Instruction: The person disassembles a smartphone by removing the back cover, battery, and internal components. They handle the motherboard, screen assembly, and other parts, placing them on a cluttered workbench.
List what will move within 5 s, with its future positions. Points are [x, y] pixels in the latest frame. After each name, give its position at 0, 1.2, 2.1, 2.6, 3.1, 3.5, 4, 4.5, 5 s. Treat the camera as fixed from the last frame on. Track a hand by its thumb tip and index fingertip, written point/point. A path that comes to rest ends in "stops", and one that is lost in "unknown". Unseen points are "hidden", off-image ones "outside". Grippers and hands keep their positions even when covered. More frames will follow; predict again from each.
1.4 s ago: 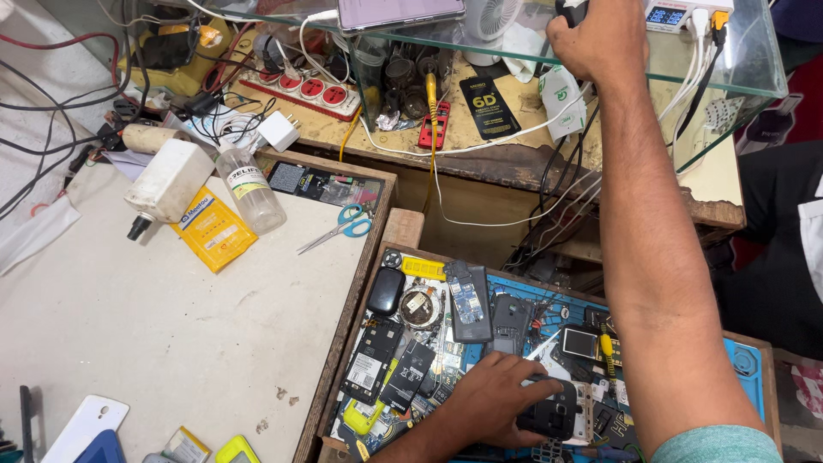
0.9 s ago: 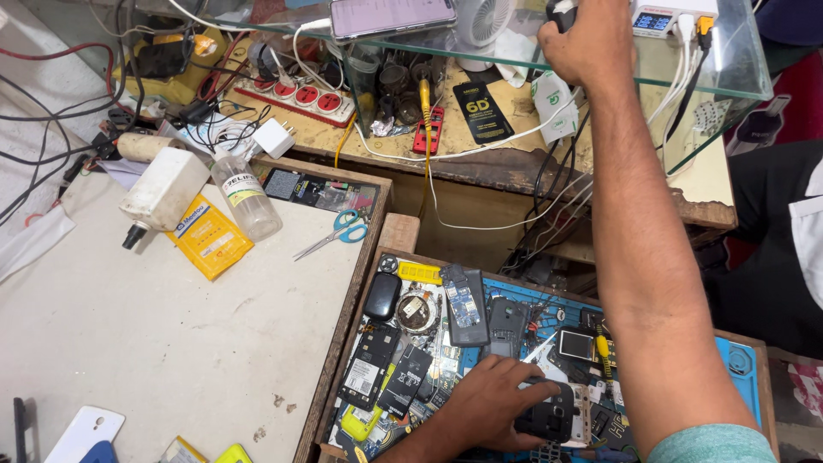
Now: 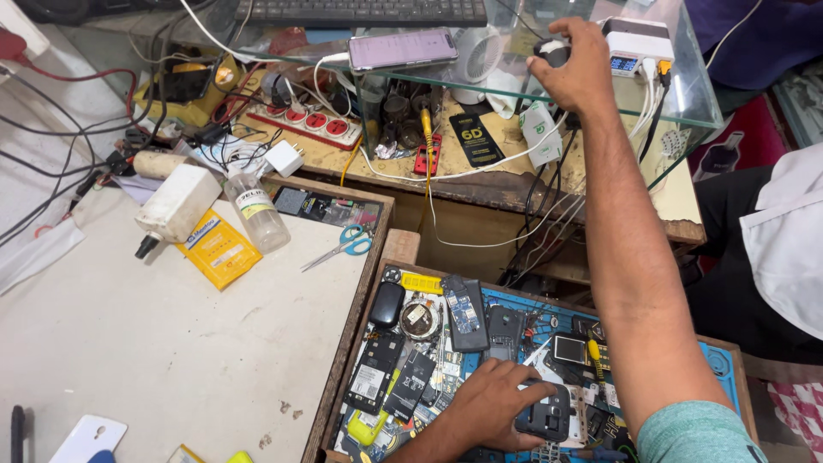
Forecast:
left hand: [537, 449]/[549, 393] [520, 425]/[550, 402] [529, 427]/[550, 403] [525, 419]/[548, 401] [515, 412]/[548, 402] [518, 412]/[550, 400] [524, 410]/[548, 402] [525, 409]/[546, 403] [530, 414]/[546, 405]
right hand: [533, 64]/[555, 32] [548, 72]/[559, 40] [548, 70]/[559, 38] [550, 68]/[560, 36] [548, 69]/[555, 38] [545, 72]/[550, 41] [541, 72]/[551, 38] [538, 70]/[550, 39] [532, 72]/[552, 35]

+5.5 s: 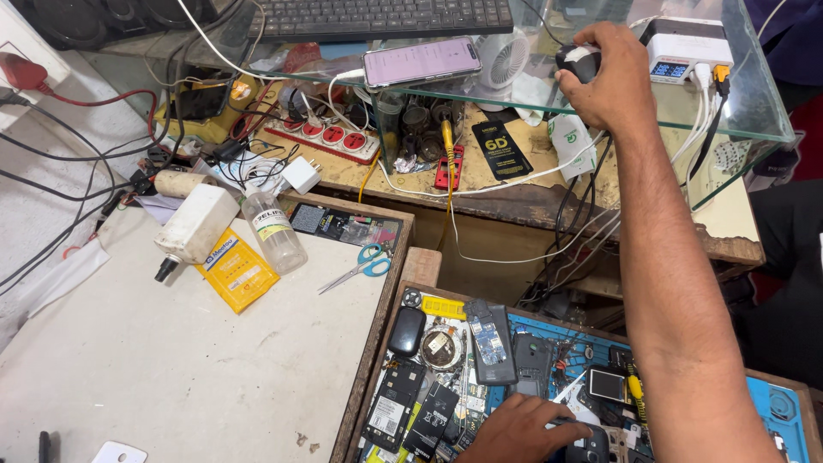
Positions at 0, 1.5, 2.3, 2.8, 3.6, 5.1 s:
left hand: [564, 446]/[584, 438] [549, 458]/[586, 434] [554, 460]/[589, 438] [551, 458]/[589, 439] outside/[588, 441] outside/[587, 442]
right hand: [564, 76]/[581, 41] [561, 81]/[564, 44] [568, 82]/[572, 50] [569, 80]/[575, 48] [572, 82]/[576, 46] [575, 79]/[589, 40]

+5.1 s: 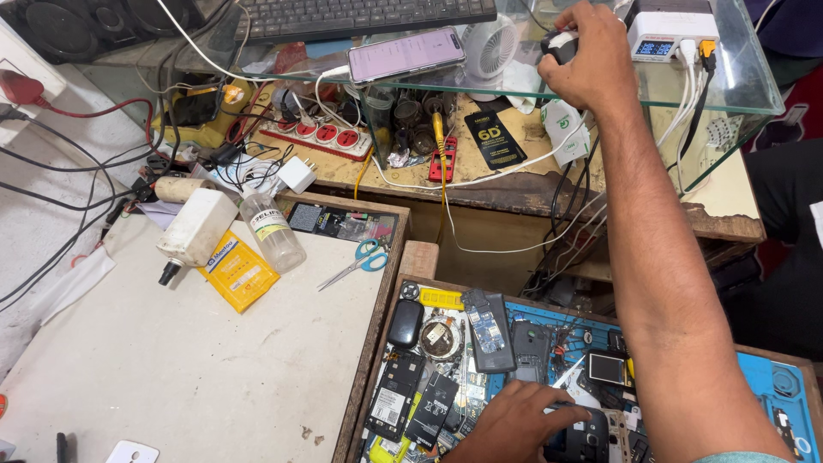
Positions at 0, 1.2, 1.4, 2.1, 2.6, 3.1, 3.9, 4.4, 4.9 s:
left hand: [557, 458]/[584, 421] outside/[582, 420] outside/[586, 419] [561, 457]/[587, 419] outside/[585, 419] outside/[583, 420] outside/[584, 419] [567, 456]/[591, 414] [568, 454]/[590, 413]
right hand: [554, 65]/[564, 26] [558, 63]/[568, 27] [557, 62]/[569, 26] [553, 58]/[577, 25] [554, 58]/[574, 14] [557, 54]/[569, 19] [553, 55]/[561, 27] [549, 58]/[551, 31] [548, 66]/[545, 40]

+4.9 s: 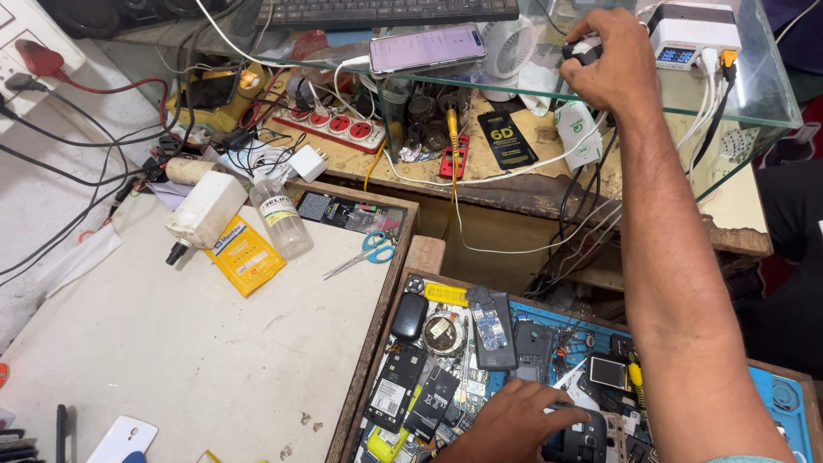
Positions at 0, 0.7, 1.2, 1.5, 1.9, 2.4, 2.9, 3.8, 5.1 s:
left hand: [559, 461]/[586, 422] [560, 462]/[585, 422] outside/[581, 418] outside/[582, 417] outside/[582, 420] outside/[582, 420] outside/[581, 420] outside/[581, 420] outside/[577, 418]
right hand: [575, 69]/[576, 42] [577, 65]/[579, 38] [576, 60]/[580, 26] [576, 57]/[579, 29] [572, 57]/[577, 29] [571, 59]/[576, 31] [566, 62]/[569, 33] [564, 67]/[573, 14] [568, 66]/[575, 18]

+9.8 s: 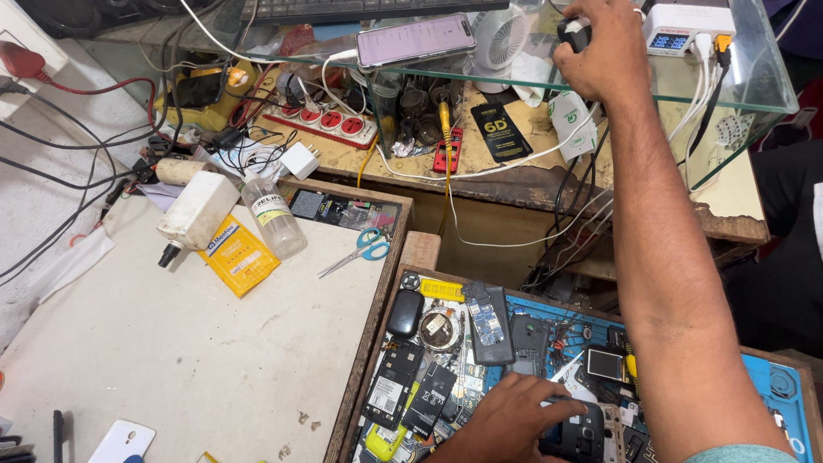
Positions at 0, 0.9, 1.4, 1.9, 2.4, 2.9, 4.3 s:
left hand: outside/[577, 415] outside/[575, 413] [556, 458]/[578, 418] outside/[580, 419] stops

